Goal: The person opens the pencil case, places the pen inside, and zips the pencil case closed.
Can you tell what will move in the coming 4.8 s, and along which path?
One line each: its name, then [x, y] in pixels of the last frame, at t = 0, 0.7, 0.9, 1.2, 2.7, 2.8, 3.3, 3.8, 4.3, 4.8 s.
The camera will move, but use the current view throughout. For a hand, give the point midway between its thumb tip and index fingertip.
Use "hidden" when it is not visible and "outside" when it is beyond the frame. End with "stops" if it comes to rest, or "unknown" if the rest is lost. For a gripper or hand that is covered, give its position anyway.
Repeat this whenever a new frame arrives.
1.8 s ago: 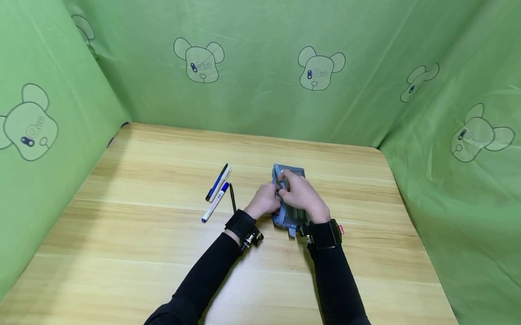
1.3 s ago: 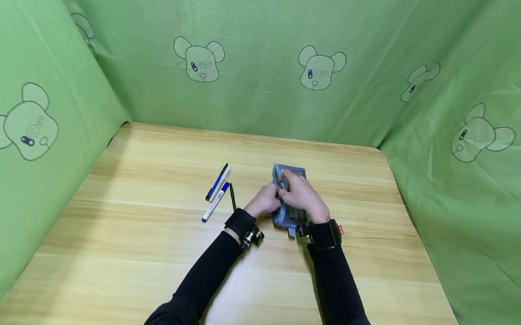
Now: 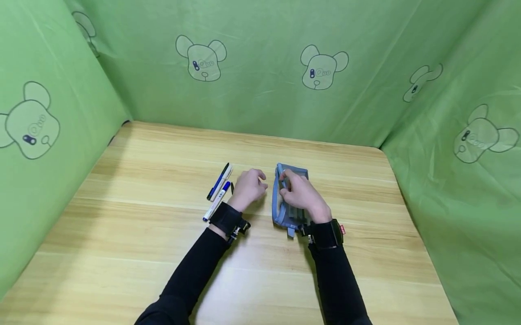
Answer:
black pen: [232, 188] [232, 188] [232, 188] [233, 207] [253, 203] [256, 201] [271, 199] [278, 202] [284, 203] hidden
left hand: [269, 182] [238, 187] [236, 191] [238, 194] [248, 190] [253, 187] [272, 183] [279, 186] [282, 187] [282, 189]

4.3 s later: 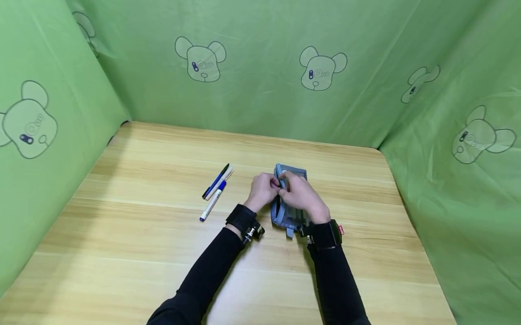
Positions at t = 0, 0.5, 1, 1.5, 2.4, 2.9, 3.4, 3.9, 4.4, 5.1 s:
white marker with blue cap: [213, 201] [213, 201] [213, 201] [213, 201] [213, 201] [213, 201] [216, 197] [218, 193] [218, 192] [235, 193]
left hand: [281, 187] [281, 189] [281, 194] [281, 197] [282, 192] [265, 177] [233, 179] [222, 193] [220, 193] [239, 186]

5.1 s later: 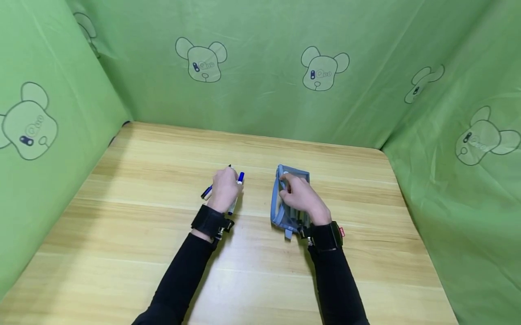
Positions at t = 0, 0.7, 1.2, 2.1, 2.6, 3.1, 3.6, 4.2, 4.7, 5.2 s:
white marker with blue cap: [236, 194] [260, 194] [272, 196] [278, 204] hidden hidden hidden hidden hidden hidden
slim white pen: [221, 185] [221, 185] [221, 185] [221, 185] [221, 185] [221, 185] [221, 185] [221, 185] [221, 185] [232, 179]
left hand: [240, 187] [267, 185] [278, 186] [280, 192] [286, 197] [287, 195] [274, 181] [251, 172] [229, 176] [228, 179]

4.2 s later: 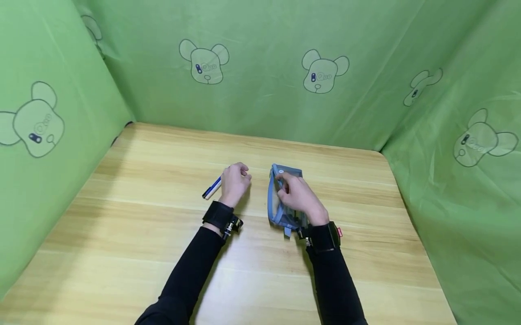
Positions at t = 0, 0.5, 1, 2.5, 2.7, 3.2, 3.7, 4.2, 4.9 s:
slim white pen: [215, 190] [215, 190] [234, 173] [267, 190] [270, 193] [280, 198] hidden hidden hidden
left hand: [251, 173] [230, 176] [229, 179] [268, 185] [272, 186] [278, 188] [280, 189] [283, 187] [283, 198]

